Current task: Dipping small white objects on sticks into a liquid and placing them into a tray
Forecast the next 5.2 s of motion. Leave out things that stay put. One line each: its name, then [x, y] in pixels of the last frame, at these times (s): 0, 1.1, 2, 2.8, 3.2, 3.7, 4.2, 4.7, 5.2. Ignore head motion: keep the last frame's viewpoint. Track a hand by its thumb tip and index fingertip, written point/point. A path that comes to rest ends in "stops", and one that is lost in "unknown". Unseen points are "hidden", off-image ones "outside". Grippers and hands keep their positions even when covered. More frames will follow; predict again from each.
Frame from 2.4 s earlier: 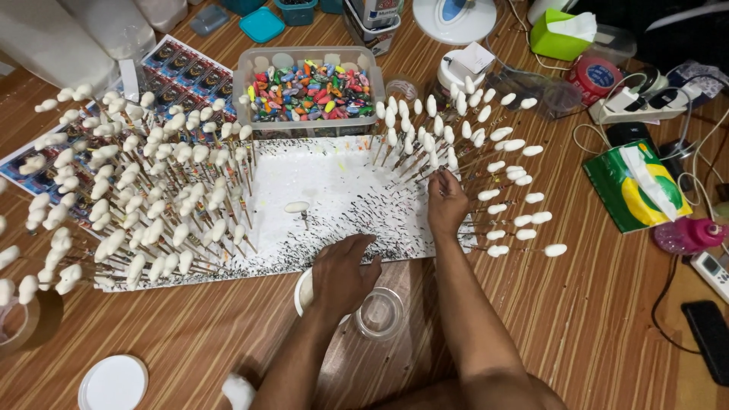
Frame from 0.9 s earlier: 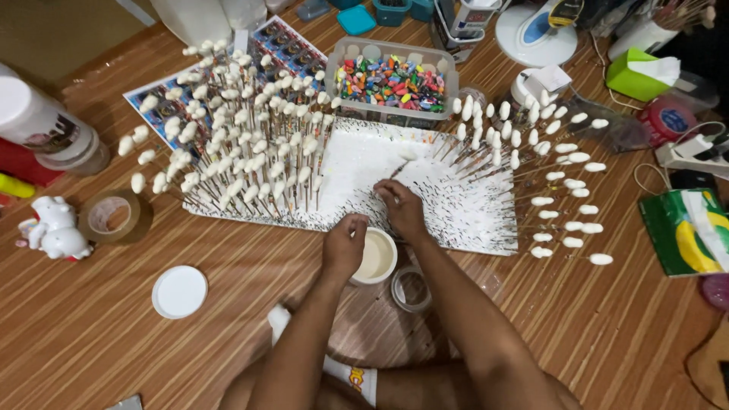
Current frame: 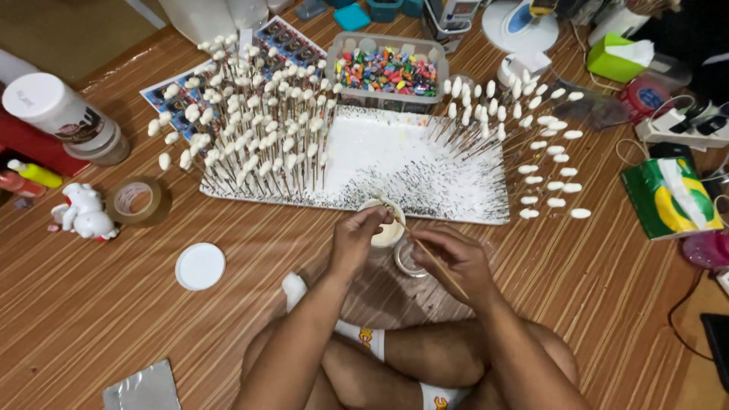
wooden stick with white oval tip: [426, 251] [405, 221] [403, 254] [398, 239] [400, 241] [402, 241] [430, 259] [409, 224] [409, 224]
left hand: [380, 216]/[387, 212] [393, 251]/[367, 196] [393, 231]/[390, 227] [394, 251]/[366, 194] [394, 252]/[367, 193] [395, 249]/[380, 201] [386, 232]/[389, 231] [393, 266]/[372, 199] [387, 258]/[372, 198]
right hand: [416, 259]/[414, 238] [402, 224]/[399, 223] [401, 262]/[401, 259] [408, 248]/[398, 233] [410, 250]/[400, 234] [411, 247]/[400, 234] [433, 253]/[406, 238] [403, 224]/[407, 240] [398, 223]/[402, 239]

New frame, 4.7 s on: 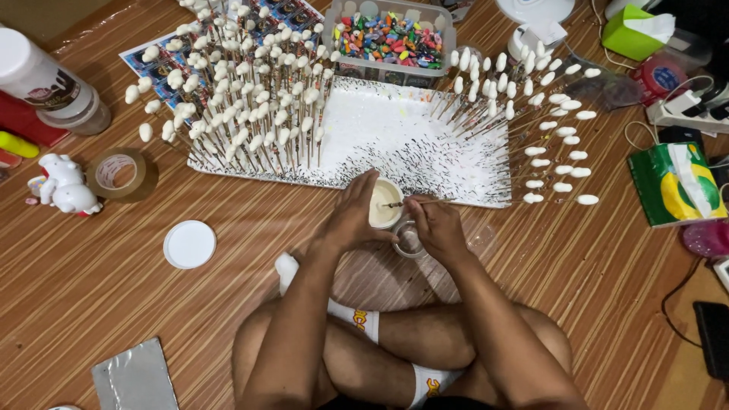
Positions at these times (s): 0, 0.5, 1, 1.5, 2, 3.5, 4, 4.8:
wooden stick with white oval tip: [417, 203] [416, 203] [432, 204] [432, 228] [408, 218] [414, 213] [429, 208] [456, 238]
left hand: [397, 245]/[377, 174] [390, 236]/[376, 173] [394, 213]/[395, 201] [393, 217]/[392, 213] [398, 233]/[373, 168] [398, 229]/[369, 166] [399, 229]/[371, 166] [405, 228]/[375, 167]
right hand: [410, 202]/[413, 219] [404, 200]/[408, 217] [434, 203]/[420, 207] [408, 228]/[411, 208] [414, 225]/[402, 210] [421, 225]/[416, 206] [433, 217]/[428, 206] [439, 241]/[438, 236]

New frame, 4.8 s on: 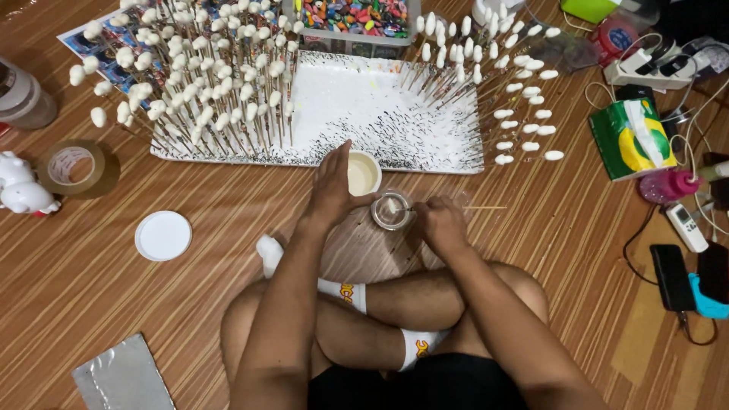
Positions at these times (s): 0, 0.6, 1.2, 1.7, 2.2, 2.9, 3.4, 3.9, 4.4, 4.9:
white plastic cup of cream liquid: [362, 174] [364, 173] [365, 173] [365, 173] [366, 172] [367, 170] [370, 168] [371, 170] [369, 171] [382, 171]
wooden stick with white oval tip: [433, 208] [429, 210] [429, 211] [430, 212] [443, 205] [442, 200] [442, 208] [446, 199] [443, 206] [448, 177]
left hand: [382, 201]/[347, 142] [383, 198]/[348, 142] [382, 199]/[349, 143] [383, 198]/[349, 143] [381, 196]/[349, 141] [383, 197]/[353, 139] [385, 193]/[355, 137] [385, 194]/[355, 138] [384, 195]/[355, 139] [401, 183]/[388, 151]
right hand: [416, 213]/[415, 209] [412, 213]/[414, 213] [416, 215]/[417, 215] [418, 216]/[420, 215] [437, 208]/[435, 199] [439, 203]/[437, 195] [436, 214]/[433, 210] [443, 201]/[440, 193] [436, 207]/[435, 200] [445, 181]/[445, 171]

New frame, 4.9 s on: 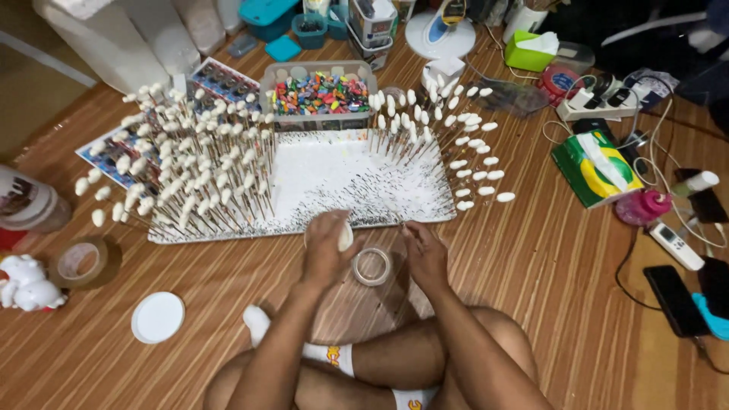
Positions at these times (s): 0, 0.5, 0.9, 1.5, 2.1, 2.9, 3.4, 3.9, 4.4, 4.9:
white plastic cup of cream liquid: [343, 235] [332, 245] stops
wooden stick with white oval tip: [408, 231] [392, 167] [380, 134] [381, 130] [384, 127] [384, 128] [384, 128] [378, 132] hidden hidden
left hand: [365, 242]/[350, 214] [392, 180]/[392, 170] [380, 136]/[382, 129] [381, 130]/[384, 124] [384, 131]/[384, 125] [385, 133]/[385, 128] [384, 134]/[383, 127] [374, 146]/[374, 136] [289, 132]/[286, 123] [268, 131]/[265, 132]
right hand: [406, 235]/[405, 225] [394, 186]/[397, 174] [383, 207]/[390, 192] [381, 213]/[388, 201] [381, 214]/[387, 201] [379, 215]/[386, 201] [380, 214]/[387, 200] [382, 216]/[387, 202] [372, 218]/[378, 201] [371, 218]/[377, 202]

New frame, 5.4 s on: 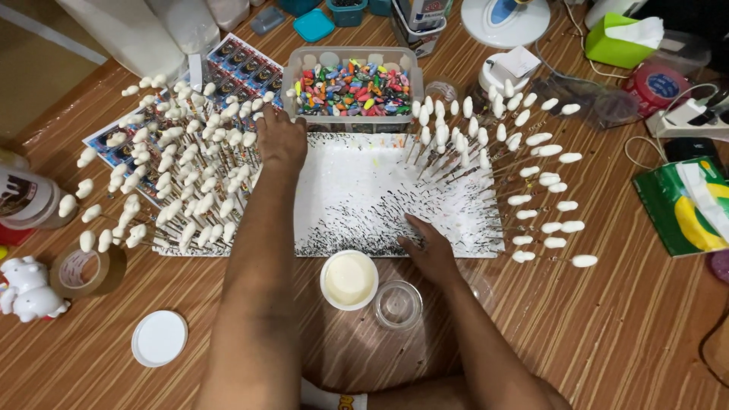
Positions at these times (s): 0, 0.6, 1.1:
white plastic cup of cream liquid: [349, 280] [349, 280] [359, 260]
wooden stick with white oval tip: [271, 112] [353, 186] [386, 283]
left hand: [296, 128]/[294, 128] [317, 196]/[325, 180] [368, 329]/[325, 268]
right hand: [399, 238]/[407, 216] [390, 253]/[399, 219] [404, 288]/[398, 284]

